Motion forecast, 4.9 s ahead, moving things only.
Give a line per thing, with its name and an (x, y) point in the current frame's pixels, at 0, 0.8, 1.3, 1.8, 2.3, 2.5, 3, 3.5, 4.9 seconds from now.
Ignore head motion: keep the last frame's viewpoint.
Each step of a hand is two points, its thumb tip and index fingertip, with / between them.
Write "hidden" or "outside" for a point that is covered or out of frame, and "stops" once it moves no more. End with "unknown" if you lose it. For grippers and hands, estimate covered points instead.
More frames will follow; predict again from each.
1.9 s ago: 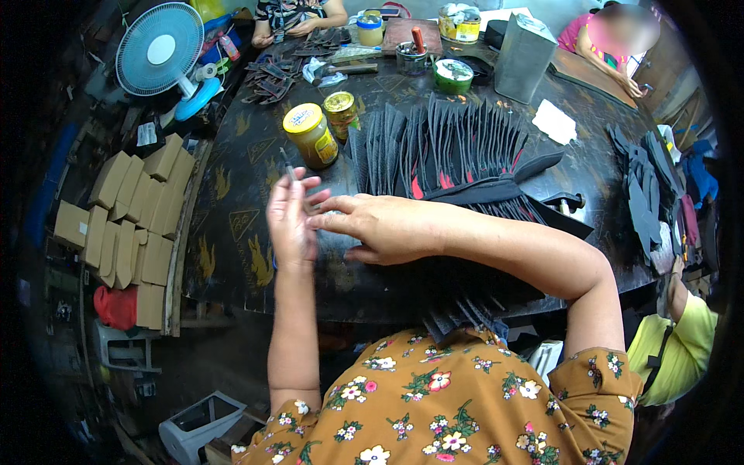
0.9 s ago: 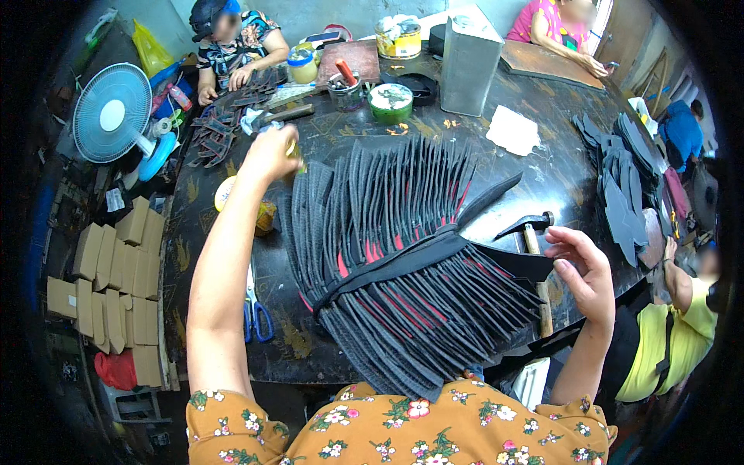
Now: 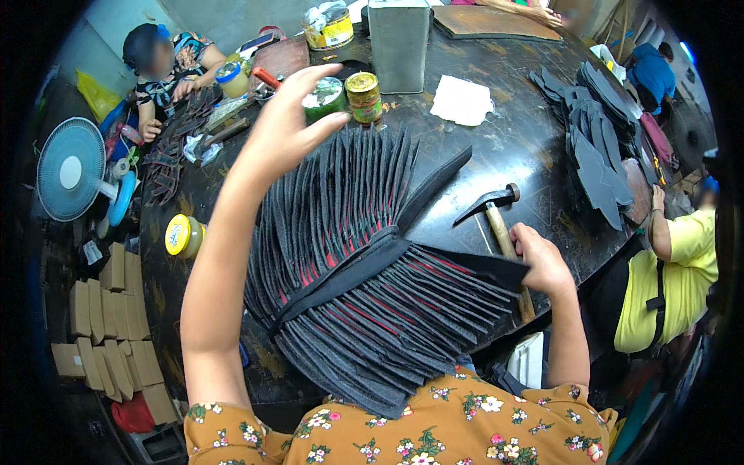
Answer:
tied bundle of black and red cut pieces: (355, 267) (348, 269) (355, 277) (512, 212) (495, 226) stops
wooden-handled hammer: (505, 238) (533, 339) (533, 339) hidden hidden hidden hidden hidden hidden
left hand: (339, 121)/(333, 68) (270, 298)/(275, 301) (295, 304)/(291, 291) (441, 228)/(398, 186) (345, 253)/(317, 218) (317, 252)/(301, 226) (334, 274)/(323, 245) (342, 271)/(334, 248) (347, 260)/(345, 244)
right hand: (510, 267)/(518, 243) (512, 199)/(511, 191) (390, 260)/(418, 217) (561, 208)/(562, 180) (600, 265)/(648, 159) (503, 256)/(549, 159) (470, 255)/(488, 188) (474, 245)/(484, 185) (520, 358)/(546, 340)

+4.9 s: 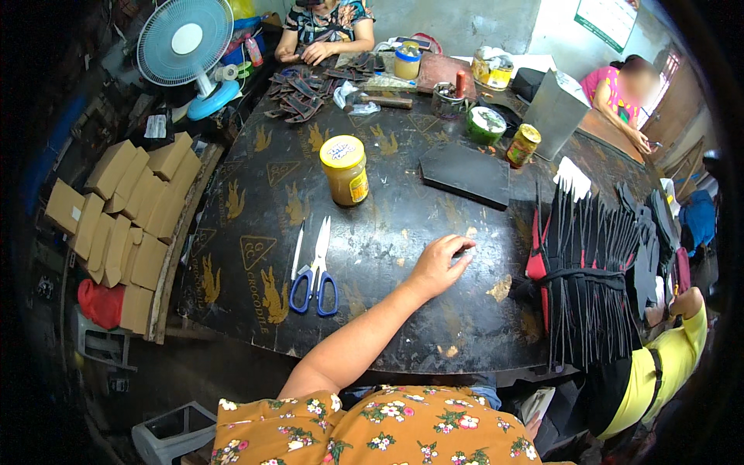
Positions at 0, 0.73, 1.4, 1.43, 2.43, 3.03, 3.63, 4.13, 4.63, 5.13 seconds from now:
stack of white and black fabric pieces: hidden (536, 407) (530, 410) (530, 409) (536, 407) (543, 410) (537, 409) (540, 410) (538, 407) (578, 406)
left hand: (470, 258)/(472, 245) (469, 260)/(471, 244) (457, 252)/(460, 243) (456, 252)/(459, 242) (459, 252)/(463, 242) (457, 249)/(462, 241) (454, 247)/(459, 238) (462, 243)/(465, 226) (499, 429)/(527, 426) (490, 415)/(495, 420)
right hand: (518, 412)/(543, 404) (521, 421)/(542, 413) (545, 411)/(569, 411) (546, 410)/(570, 409) (524, 415)/(537, 410) (548, 413)/(562, 418) (529, 423)/(561, 412) (532, 422)/(539, 420) (530, 418)/(538, 417) (567, 421)/(579, 423)

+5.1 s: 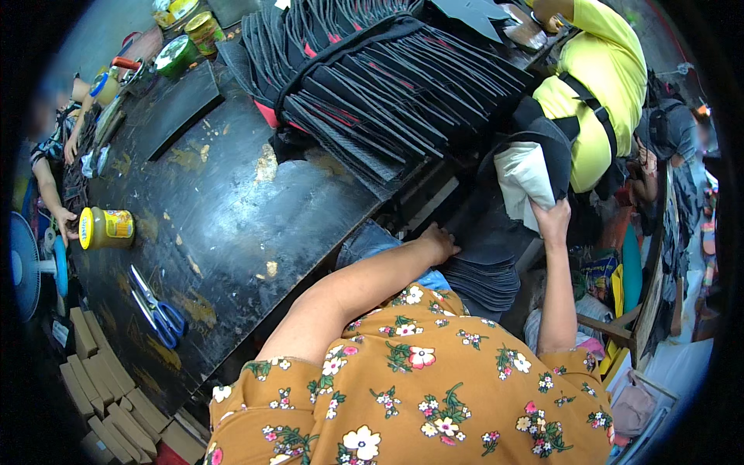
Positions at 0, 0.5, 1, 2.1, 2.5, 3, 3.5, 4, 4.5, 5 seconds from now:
tied bundle of black and red cut pieces: (360, 64) (360, 64) (360, 64) (354, 57) (341, 61) (329, 101) (345, 130) (357, 166) (507, 227) (486, 246)
stack of white and black fabric pieces: (525, 180) (595, 194) (589, 71) (169, 177) stops
left hand: (445, 254)/(458, 252) (447, 257)/(465, 236) (462, 250)/(466, 223) (271, 101)/(269, 101) (274, 83)/(268, 97) (301, 170)/(272, 143) (332, 223)/(270, 173) (348, 265)/(262, 207) (449, 329)/(399, 210) (451, 275)/(443, 226)
right hand: (530, 201)/(547, 193) (597, 222)/(614, 213) (674, 144)/(670, 119) (401, 17)/(437, 36) (367, 28)/(400, 41) (352, 53)/(381, 45) (343, 67)/(367, 69) (343, 98)/(368, 66) (541, 159)/(533, 160) (497, 207)/(506, 204)

